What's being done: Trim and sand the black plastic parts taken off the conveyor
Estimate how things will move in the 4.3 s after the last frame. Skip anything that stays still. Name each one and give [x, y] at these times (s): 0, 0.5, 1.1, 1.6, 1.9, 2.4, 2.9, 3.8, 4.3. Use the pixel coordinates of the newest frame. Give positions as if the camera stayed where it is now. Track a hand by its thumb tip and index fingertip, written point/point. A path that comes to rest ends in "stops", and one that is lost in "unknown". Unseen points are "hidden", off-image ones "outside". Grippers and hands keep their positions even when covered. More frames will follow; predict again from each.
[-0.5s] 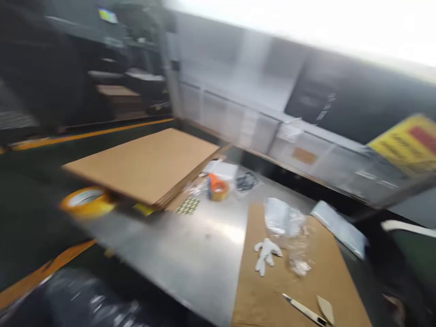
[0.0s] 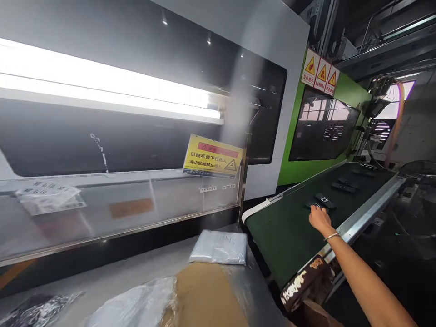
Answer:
black rectangular plastic shell: [314, 207] [287, 229] outside hidden hidden hidden hidden hidden hidden
right hand: [309, 212]/[309, 210] [285, 237]/[289, 231] outside unknown

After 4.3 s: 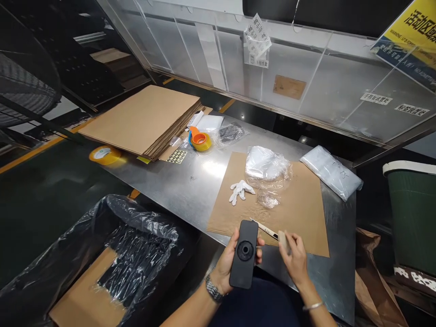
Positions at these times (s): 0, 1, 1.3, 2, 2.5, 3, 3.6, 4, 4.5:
black rectangular plastic shell: [245, 253] [244, 262] [248, 269] [241, 287] [237, 285] [230, 278] [229, 278] [220, 244] [211, 238]
beige wedge-shaped sanding block: [283, 241] [289, 230] stops
cream and black utility knife: [266, 230] [266, 230] [266, 230] [266, 230] [266, 230] [266, 230] [266, 230] [263, 226] [273, 239]
left hand: [240, 227]/[260, 240] [250, 282]/[250, 241] [249, 273]/[253, 248] [238, 251]/[260, 296] [235, 250]/[250, 304] [228, 247]/[244, 287] [227, 245]/[243, 282] [212, 227]/[232, 230] [198, 223]/[221, 224]
right hand: [282, 244]/[284, 232] [257, 271]/[249, 245] [258, 252]/[255, 237] [260, 270]/[255, 245] [254, 262]/[261, 255] [254, 247]/[253, 238] [255, 237]/[256, 243] [260, 229]/[262, 229] [262, 247]/[258, 234]

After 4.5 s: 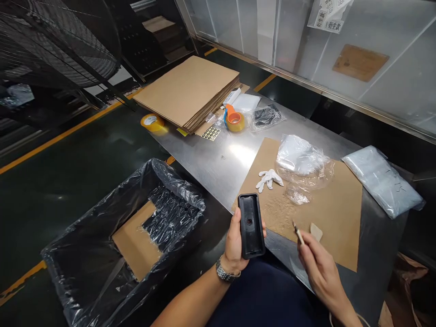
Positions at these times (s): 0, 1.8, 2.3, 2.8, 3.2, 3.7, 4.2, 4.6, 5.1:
black rectangular plastic shell: [251, 225] [244, 226] [239, 226] [235, 226] [224, 233] [221, 238] [223, 237] [228, 231] [242, 230]
cream and black utility knife: [300, 238] [259, 276] [257, 275] [262, 267] [254, 275] [251, 277] [251, 278] [260, 269] [262, 267]
left hand: [240, 207]/[261, 214] [231, 213]/[253, 220] unknown
right hand: [299, 248]/[295, 233] [258, 278]/[258, 300] [255, 276]/[255, 298] [263, 277]/[261, 284] [273, 291]/[261, 269] [269, 292]/[258, 273] [268, 293]/[259, 275] [277, 285]/[265, 267] [282, 282]/[269, 262]

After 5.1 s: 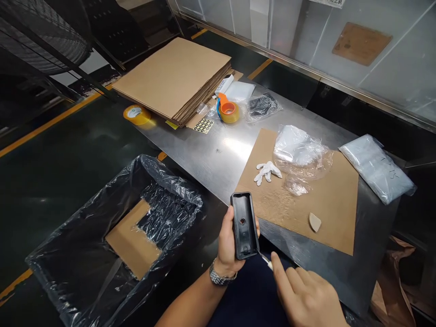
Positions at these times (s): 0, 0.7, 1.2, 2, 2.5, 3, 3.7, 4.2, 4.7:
black rectangular plastic shell: [245, 225] [246, 227] [251, 227] [254, 228] [255, 228] [256, 229] [257, 229] [251, 222] [259, 238]
cream and black utility knife: [268, 263] [267, 270] [270, 271] [272, 271] [272, 271] [276, 277] [277, 274] [306, 264] [290, 210]
left hand: [233, 206]/[254, 216] [236, 207]/[257, 219] [241, 207]/[260, 223] [246, 208]/[262, 225] [253, 207]/[266, 225] [254, 208]/[266, 227] [255, 208]/[266, 226] [245, 203]/[264, 211] [254, 212]/[272, 237]
right hand: [289, 276]/[275, 256] [292, 286]/[274, 260] [291, 287]/[276, 262] [297, 288]/[277, 263] [298, 287]/[278, 264] [284, 286]/[289, 303] [284, 279]/[293, 303] [291, 234]/[282, 239] [290, 214]/[290, 211]

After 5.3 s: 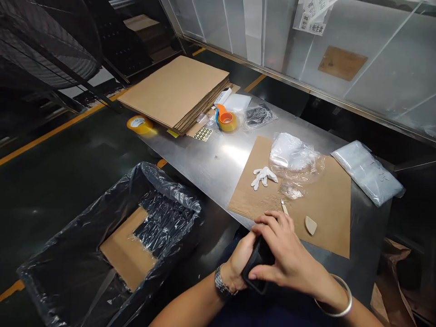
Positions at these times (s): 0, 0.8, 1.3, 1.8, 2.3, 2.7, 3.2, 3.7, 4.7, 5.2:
black rectangular plastic shell: [259, 264] [264, 264] [264, 267] [264, 269] [264, 268] [264, 254] [263, 256] [264, 250] [271, 246] [273, 211]
left hand: [266, 227]/[278, 231] [261, 231]/[278, 262] [265, 233]/[279, 270] [264, 235]/[278, 269] [266, 235]/[279, 270] [264, 227]/[277, 249] [262, 227]/[277, 249] [258, 225]/[276, 242] [265, 224]/[285, 242] [274, 204]/[273, 201]
right hand: [249, 281]/[251, 233] [274, 229]/[266, 228] [277, 224]/[268, 228] [280, 233]/[267, 228] [280, 238]/[268, 230] [286, 224]/[279, 216] [287, 228]/[275, 227] [266, 269]/[276, 227] [291, 233]/[284, 234] [298, 171]/[298, 172]

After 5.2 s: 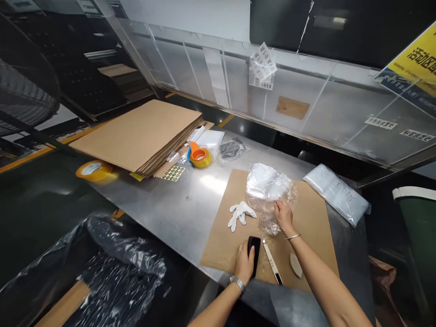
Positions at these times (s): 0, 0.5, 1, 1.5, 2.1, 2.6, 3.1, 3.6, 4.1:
black rectangular plastic shell: [253, 255] [251, 252] [251, 252] [251, 252] [251, 252] [251, 252] [251, 252] [253, 252] [244, 269]
small clear plastic bag: hidden [275, 200] [271, 203] [266, 217] [256, 231] [259, 233] [248, 239] [233, 238] [238, 239]
left hand: [253, 247]/[253, 242] [242, 239]/[241, 230] [265, 208]/[263, 203] [254, 210]/[261, 211] [242, 219]/[248, 221] [254, 239]/[253, 241] [241, 241]/[245, 238] [232, 244]/[237, 239] [232, 249]/[240, 242]
right hand: [274, 203]/[274, 204] [270, 190]/[272, 189] [272, 194]/[271, 196] [276, 212]/[276, 207] [268, 231]/[269, 237] [253, 243]/[257, 246] [250, 245]/[248, 249] [255, 265]/[256, 262] [252, 273]/[248, 279]

